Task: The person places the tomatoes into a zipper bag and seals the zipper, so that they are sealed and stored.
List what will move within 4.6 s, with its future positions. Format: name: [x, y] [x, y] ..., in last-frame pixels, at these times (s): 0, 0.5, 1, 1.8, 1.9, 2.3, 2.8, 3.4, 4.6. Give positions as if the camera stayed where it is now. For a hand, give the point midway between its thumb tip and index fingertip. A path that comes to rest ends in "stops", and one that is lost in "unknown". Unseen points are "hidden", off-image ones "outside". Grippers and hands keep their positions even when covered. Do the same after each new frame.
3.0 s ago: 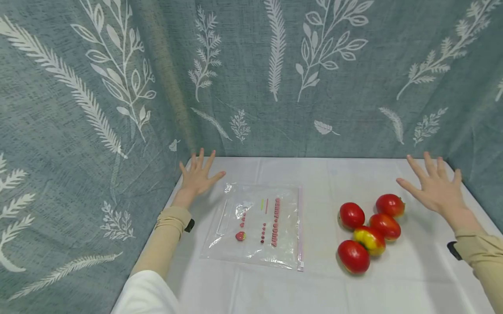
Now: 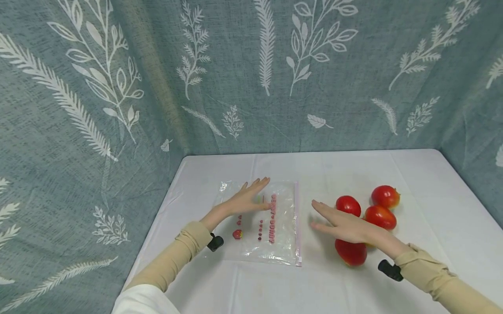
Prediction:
left hand: [260, 190] [271, 203] [277, 212] [279, 221] [280, 221] [280, 222] [276, 220] [272, 212] [266, 207]
right hand: [301, 214] [293, 234] [293, 245] [288, 245] stops

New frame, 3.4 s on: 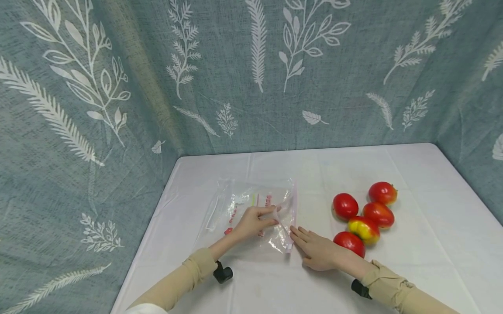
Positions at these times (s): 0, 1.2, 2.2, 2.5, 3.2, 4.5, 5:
right hand: [285, 243] [284, 244] [285, 233] [286, 229] [292, 215] [326, 180] [343, 173]

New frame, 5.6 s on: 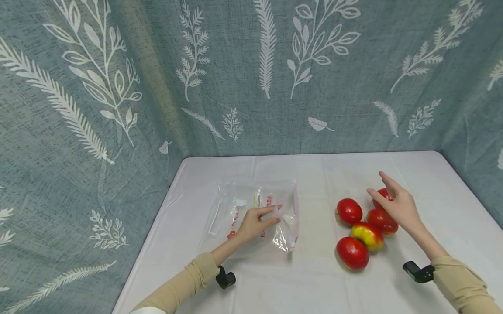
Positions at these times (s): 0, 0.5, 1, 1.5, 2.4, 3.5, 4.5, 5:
right hand: [362, 180] [377, 179] [385, 183] [380, 187] [378, 193] [377, 194] [379, 193] [384, 189]

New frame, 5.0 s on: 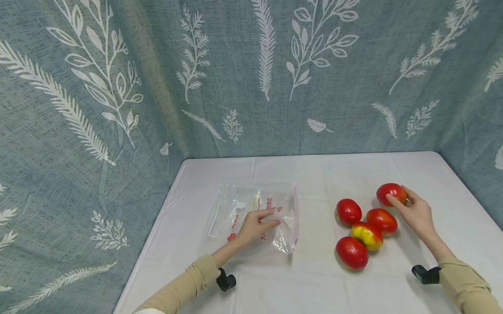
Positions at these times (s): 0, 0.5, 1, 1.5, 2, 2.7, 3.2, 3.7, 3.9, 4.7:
red tomato with orange end: [391, 194] [392, 190] [385, 188] [376, 187] [365, 189] [347, 192] [333, 200] [320, 205] [315, 208] [303, 218]
right hand: [383, 190] [385, 185] [378, 184] [369, 183] [357, 184] [340, 186] [326, 193] [312, 199] [307, 201] [293, 211]

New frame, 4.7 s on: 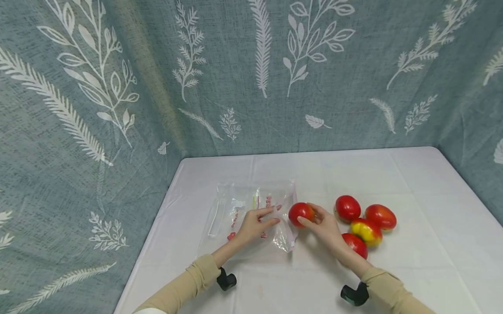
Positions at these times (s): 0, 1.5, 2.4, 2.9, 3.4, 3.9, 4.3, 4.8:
red tomato with orange end: [302, 215] [286, 214] [281, 213] [280, 213] [282, 215] [280, 216] [274, 216] [271, 216]
right hand: [292, 208] [275, 210] [269, 209] [267, 210] [272, 211] [272, 213] [266, 211] [264, 211]

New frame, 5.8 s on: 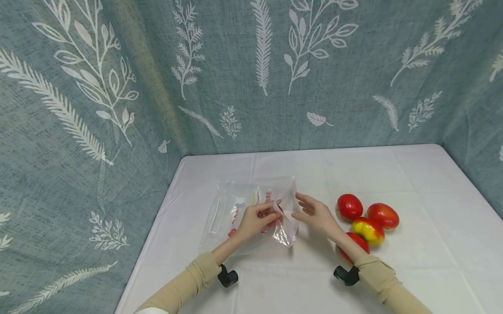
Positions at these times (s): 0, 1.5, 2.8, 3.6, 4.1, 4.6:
right hand: [283, 202] [333, 189] [373, 197] [373, 206] [370, 210] [370, 210]

